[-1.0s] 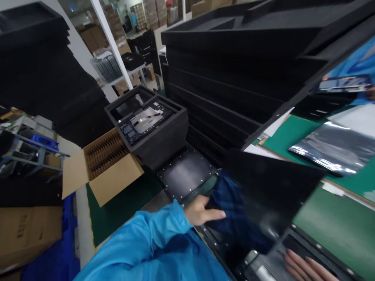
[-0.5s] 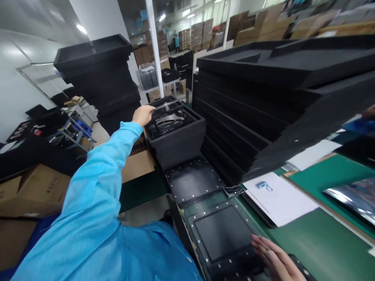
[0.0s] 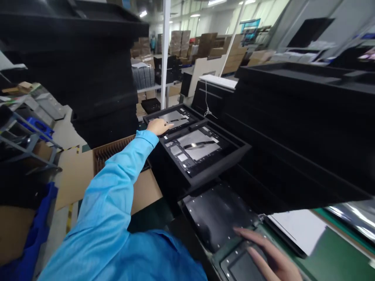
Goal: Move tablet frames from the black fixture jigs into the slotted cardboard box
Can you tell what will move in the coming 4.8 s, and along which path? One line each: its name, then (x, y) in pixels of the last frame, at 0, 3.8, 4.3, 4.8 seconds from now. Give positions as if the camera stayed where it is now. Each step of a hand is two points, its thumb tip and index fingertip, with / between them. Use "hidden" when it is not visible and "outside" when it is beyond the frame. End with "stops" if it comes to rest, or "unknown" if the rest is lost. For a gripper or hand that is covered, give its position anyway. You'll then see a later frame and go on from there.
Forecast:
black tablet frame with silver plate: (175, 119) (75, 165) (92, 153) hidden
black tablet frame with silver plate: (196, 146) (139, 139) hidden hidden
left hand: (172, 124)/(165, 129) (66, 169)/(63, 172) (88, 151)/(87, 153) unknown
right hand: (249, 246)/(237, 233) (137, 140)/(141, 141) (136, 150)/(136, 147) (136, 149)/(135, 148)

